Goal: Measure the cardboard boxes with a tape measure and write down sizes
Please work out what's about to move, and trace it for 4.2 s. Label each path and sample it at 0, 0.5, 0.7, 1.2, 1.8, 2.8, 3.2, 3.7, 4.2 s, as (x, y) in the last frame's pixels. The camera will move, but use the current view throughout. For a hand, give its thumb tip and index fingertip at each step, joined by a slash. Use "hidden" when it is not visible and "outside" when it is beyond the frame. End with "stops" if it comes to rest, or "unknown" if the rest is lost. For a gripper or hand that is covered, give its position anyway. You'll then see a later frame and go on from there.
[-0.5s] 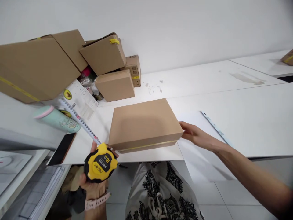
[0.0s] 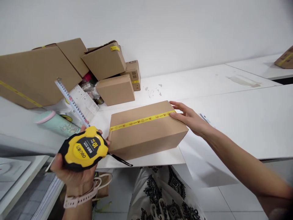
cardboard box with yellow tape: (146, 130) (134, 133) (134, 133) (134, 133) (134, 133) (134, 133) (134, 133) (134, 133) (126, 118)
yellow and black tape measure: (84, 150) (150, 197) (154, 197) (153, 201) (160, 209) outside (180, 219) (176, 174) (157, 134)
left hand: (49, 156)/(77, 135) (149, 206)/(147, 152) (144, 215)/(150, 156) (142, 198)/(153, 159) (148, 203)/(156, 163) outside/(157, 169) outside/(166, 168) (183, 193)/(172, 146) (159, 139)/(159, 119)
right hand: (172, 112)/(169, 102) (162, 109)/(157, 100) (151, 101)/(145, 98) (143, 105)/(144, 112) (142, 105)/(147, 113) (170, 95)/(167, 91) (204, 149)/(205, 143) (191, 149)/(181, 145) (175, 123)/(171, 120)

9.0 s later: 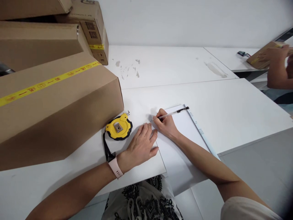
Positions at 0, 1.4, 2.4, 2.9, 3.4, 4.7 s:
black and clear pen: (171, 113) (172, 112) (172, 112) (172, 112) (173, 112) (156, 131)
left hand: (158, 146)/(155, 130) (157, 146)/(156, 130) (157, 146)/(155, 130) (157, 146)/(156, 130) (157, 147)/(155, 130) (127, 139)/(115, 122)
right hand: (153, 118)/(158, 120) (154, 118)/(159, 119) (155, 117)/(160, 119) (155, 117)/(160, 119) (155, 115)/(160, 119) (164, 110)/(156, 104)

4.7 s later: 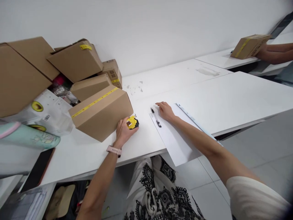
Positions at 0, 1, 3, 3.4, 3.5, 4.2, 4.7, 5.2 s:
cardboard box with yellow tape: (102, 112) (102, 112) (99, 117) (106, 120) (103, 122) stops
yellow and black tape measure: (132, 123) (75, 161) (54, 137) (63, 133) (62, 134) (55, 140) (49, 143) (117, 180)
left hand: (137, 129)/(129, 119) (84, 164)/(70, 146) unknown
right hand: (161, 108)/(155, 105) (136, 96)/(135, 101) (122, 93)/(127, 103) (124, 99)/(126, 101) (124, 99)/(126, 101) (123, 101)/(125, 102) (123, 97)/(128, 99) (92, 97)/(100, 97)

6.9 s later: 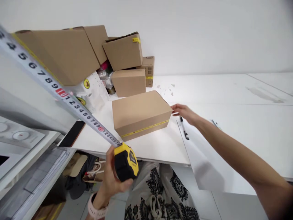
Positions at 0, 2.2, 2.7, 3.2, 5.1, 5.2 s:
cardboard box with yellow tape: (141, 115) (141, 115) (141, 115) (141, 115) hidden (130, 89)
yellow and black tape measure: (125, 163) (223, 207) (223, 208) outside (136, 127) (135, 127)
right hand: (171, 109)/(171, 110) (151, 99)/(157, 102) (152, 100)/(158, 103) (236, 68)/(237, 74) unknown

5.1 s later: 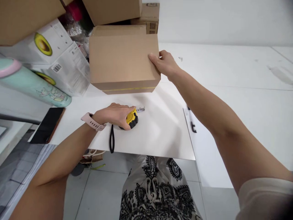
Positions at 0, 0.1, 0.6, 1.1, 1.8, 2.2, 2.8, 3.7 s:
black and clear pen: (191, 119) (191, 119) (193, 117) (261, 121) (177, 110) (182, 110) (180, 112) (179, 112)
white paper pad with blue spine: (213, 150) (213, 150) (213, 150) (206, 141) (187, 143) stops
left hand: (130, 127)/(136, 110) (130, 126)/(137, 109) (166, 136)/(167, 117) (193, 160)/(195, 135) (163, 144)/(165, 122) (167, 143)/(165, 123) stops

